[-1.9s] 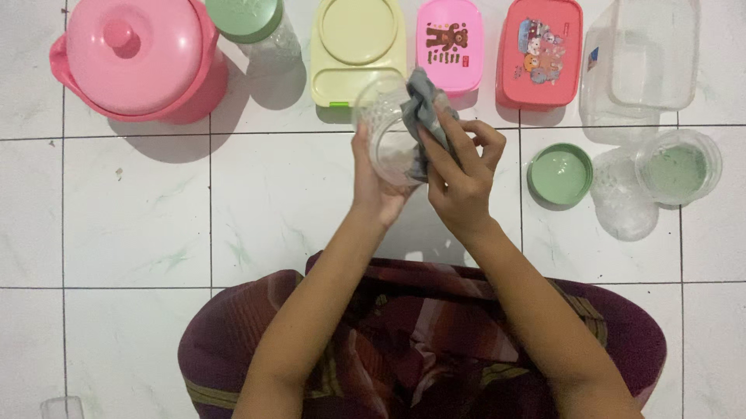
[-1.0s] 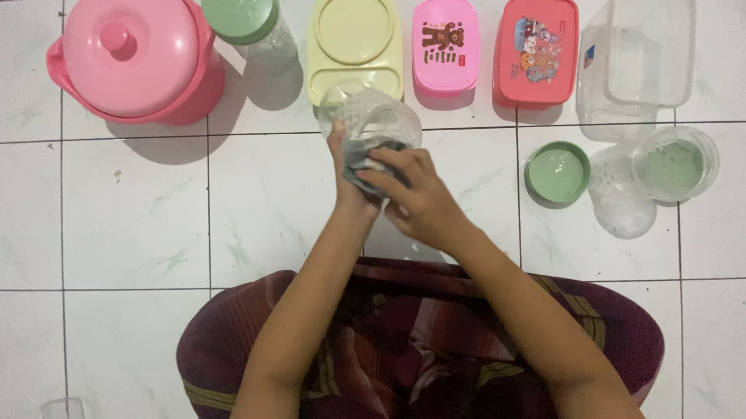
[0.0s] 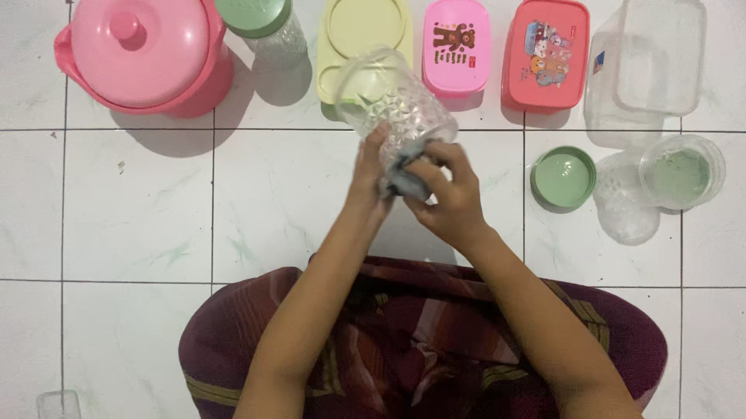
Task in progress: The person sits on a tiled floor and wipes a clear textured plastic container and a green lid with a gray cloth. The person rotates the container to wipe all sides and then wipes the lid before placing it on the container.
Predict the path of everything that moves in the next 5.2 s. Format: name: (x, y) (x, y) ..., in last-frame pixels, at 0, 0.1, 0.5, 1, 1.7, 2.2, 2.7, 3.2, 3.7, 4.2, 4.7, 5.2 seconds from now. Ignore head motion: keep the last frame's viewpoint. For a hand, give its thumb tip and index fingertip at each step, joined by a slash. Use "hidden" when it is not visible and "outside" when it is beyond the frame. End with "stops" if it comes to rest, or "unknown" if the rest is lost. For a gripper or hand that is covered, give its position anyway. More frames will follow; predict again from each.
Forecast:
clear textured plastic jar: (396, 107) (381, 108) (415, 133) (425, 171) (435, 140) (416, 168) (419, 159) (428, 163) (440, 168) (441, 165) (421, 141) (408, 127)
gray cloth: (408, 172) (423, 171) (457, 137) (475, 149) (493, 109) (454, 133) (431, 148) (433, 161) (464, 149) (468, 141) (449, 134) (458, 125)
left hand: (382, 126)/(398, 110) (386, 127)/(379, 101) (437, 189)/(398, 105) (404, 232)/(429, 130) (384, 124)/(412, 115) (422, 188)/(398, 119) (434, 199)/(409, 102) (423, 200)/(418, 119) (432, 203)/(437, 137) (426, 205)/(436, 129) (431, 167)/(383, 90) (379, 144)/(386, 97)
right hand: (411, 188)/(416, 164) (426, 180)/(428, 156) (457, 153)/(471, 104) (480, 120)/(440, 117) (486, 135)/(488, 92) (452, 151)/(442, 111) (435, 162)/(424, 132) (432, 170)/(422, 140) (451, 155)/(467, 134) (455, 144)/(463, 108) (439, 150)/(458, 94) (455, 136)/(448, 106)

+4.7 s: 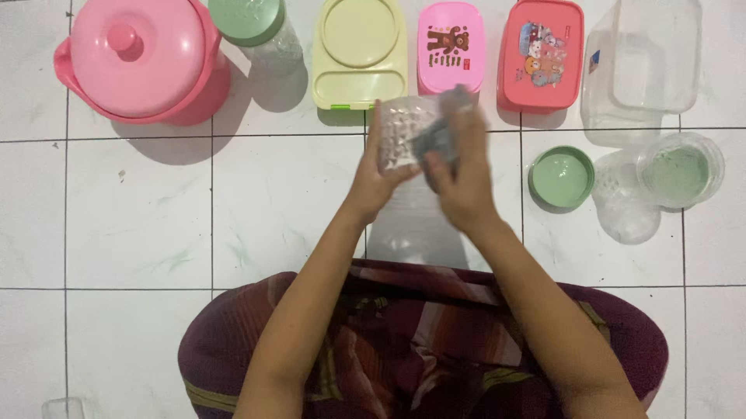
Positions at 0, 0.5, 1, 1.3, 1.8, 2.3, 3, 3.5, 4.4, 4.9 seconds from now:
clear textured plastic jar: (414, 145) (401, 132) (375, 125) (378, 129) (414, 135) (419, 152) (406, 105) (411, 142) (412, 159) (427, 162)
gray cloth: (441, 137) (450, 129) (423, 119) (420, 132) (439, 152) (454, 125) (457, 126) (468, 136) (418, 156) (493, 132)
left hand: (424, 170)/(376, 96) (372, 148)/(379, 104) (357, 130)/(343, 109) (387, 136)/(330, 103) (393, 153)/(375, 103) (420, 165)/(385, 99) (383, 136)/(337, 91) (380, 158)/(403, 119) (409, 198)/(406, 121) (410, 200)/(419, 123)
right hand: (431, 154)/(447, 99) (447, 140)/(440, 111) (438, 160)/(414, 113) (434, 166)/(410, 124) (451, 141)/(437, 120) (459, 138)/(456, 95) (454, 141)/(458, 102) (467, 137)/(457, 109) (432, 175)/(408, 135) (493, 134)/(515, 103)

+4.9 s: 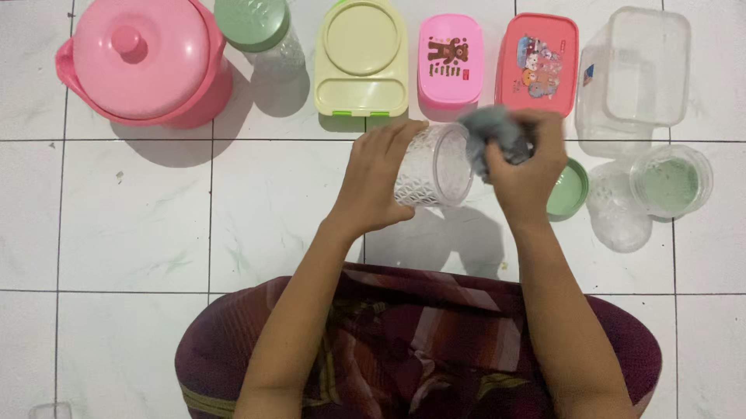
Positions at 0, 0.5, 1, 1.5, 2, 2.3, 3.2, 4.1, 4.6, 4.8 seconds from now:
clear textured plastic jar: (429, 165) (421, 165) (413, 163) (381, 148) (386, 158) (394, 162) (406, 173) (393, 163) (399, 159) (427, 182)
gray cloth: (494, 137) (459, 149) (447, 156) (439, 153) (395, 147) (441, 158) (448, 150) (404, 176) (427, 181) (442, 156)
left hand: (411, 203)/(422, 127) (410, 210)/(413, 128) (401, 205)/(403, 123) (368, 169)/(378, 123) (374, 151)/(373, 119) (359, 152)/(397, 129) (408, 195)/(399, 131) (406, 206)/(383, 122) (412, 197)/(391, 114) (421, 224)/(420, 134)
right hand: (494, 139)/(516, 109) (451, 154)/(449, 112) (449, 154)/(439, 113) (440, 163)/(455, 118) (411, 186)/(382, 149) (438, 153)/(436, 119) (460, 150)/(454, 116) (421, 189)/(391, 147) (430, 181)/(426, 156) (444, 170)/(434, 135)

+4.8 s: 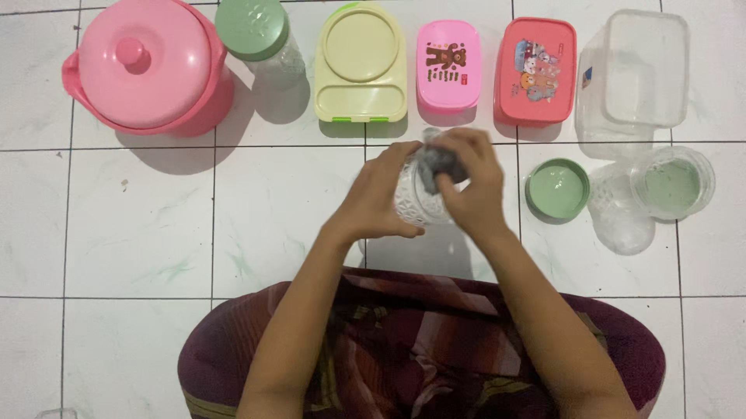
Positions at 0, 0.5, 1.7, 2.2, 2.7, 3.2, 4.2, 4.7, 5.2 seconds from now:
clear textured plastic jar: (425, 189) (398, 172) (399, 153) (406, 165) (406, 171) (415, 174) (404, 167) (408, 170) (409, 181)
gray cloth: (439, 163) (447, 151) (448, 169) (433, 186) (444, 160) (417, 190) (409, 197) (404, 203) (438, 169)
left hand: (420, 230)/(418, 142) (398, 195)/(384, 117) (408, 185)/(376, 109) (419, 199)/(390, 116) (401, 214)/(397, 128) (420, 222)/(405, 128) (409, 214)/(393, 125) (411, 205)/(393, 124) (419, 220)/(402, 131)
right hand: (442, 177)/(431, 143) (449, 166)/(444, 129) (435, 162)/(469, 108) (422, 175)/(450, 125) (449, 173)/(439, 129) (408, 196)/(414, 164) (402, 208)/(399, 179) (407, 220)/(398, 184) (444, 180)/(431, 143)

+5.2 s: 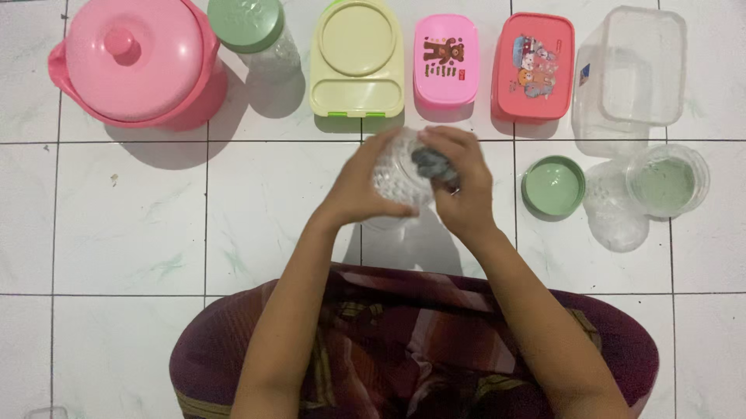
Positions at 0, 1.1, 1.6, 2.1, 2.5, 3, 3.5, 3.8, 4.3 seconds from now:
clear textured plastic jar: (404, 177) (400, 155) (399, 181) (364, 142) (427, 166) (397, 165) (424, 186) (417, 177) (423, 182)
gray cloth: (434, 165) (440, 152) (452, 149) (445, 144) (401, 163) (454, 153) (459, 158) (462, 124) (408, 175)
left hand: (415, 216)/(398, 127) (381, 150)/(355, 122) (375, 167)/(402, 142) (314, 136)/(362, 135) (383, 159)/(402, 159) (354, 145)/(393, 161) (415, 219)/(406, 143) (421, 205)/(402, 133) (420, 210)/(404, 140)
right hand: (439, 176)/(427, 139) (430, 162)/(430, 144) (444, 158)/(429, 147) (444, 176)/(448, 131) (406, 188)/(399, 158) (449, 161)/(459, 134) (447, 157)/(452, 150) (467, 121)/(485, 94) (413, 199)/(410, 184)

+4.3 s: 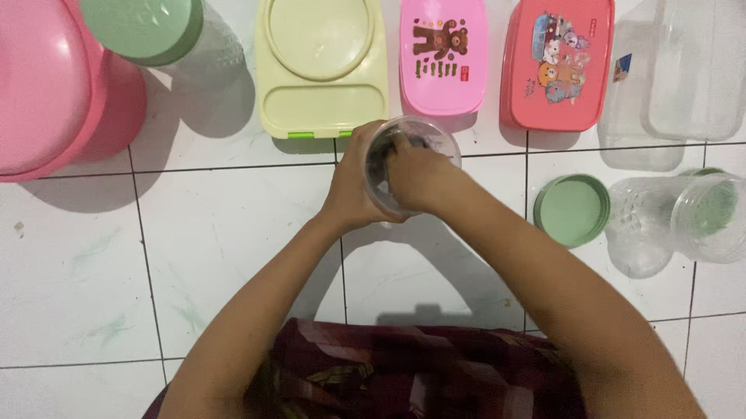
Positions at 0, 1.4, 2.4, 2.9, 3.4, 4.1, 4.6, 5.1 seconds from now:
gray cloth: (394, 157) (418, 118) (452, 10) (441, 6) (427, 44) (455, 14) (425, 29) (462, 66)
left hand: (411, 214)/(389, 124) (412, 211)/(385, 118) (415, 102)/(400, 31) (412, 104)/(396, 32) (407, 106)/(395, 33) (412, 107)/(388, 26) (411, 103)/(389, 34) (400, 91)/(387, 35)
right hand: (400, 189)/(396, 167) (415, 127)/(426, 111) (439, 42)/outside (425, 47)/(421, 11) (410, 91)/(407, 42) (430, 44)/outside (407, 82)/(403, 30) (462, 111)/(446, 72)

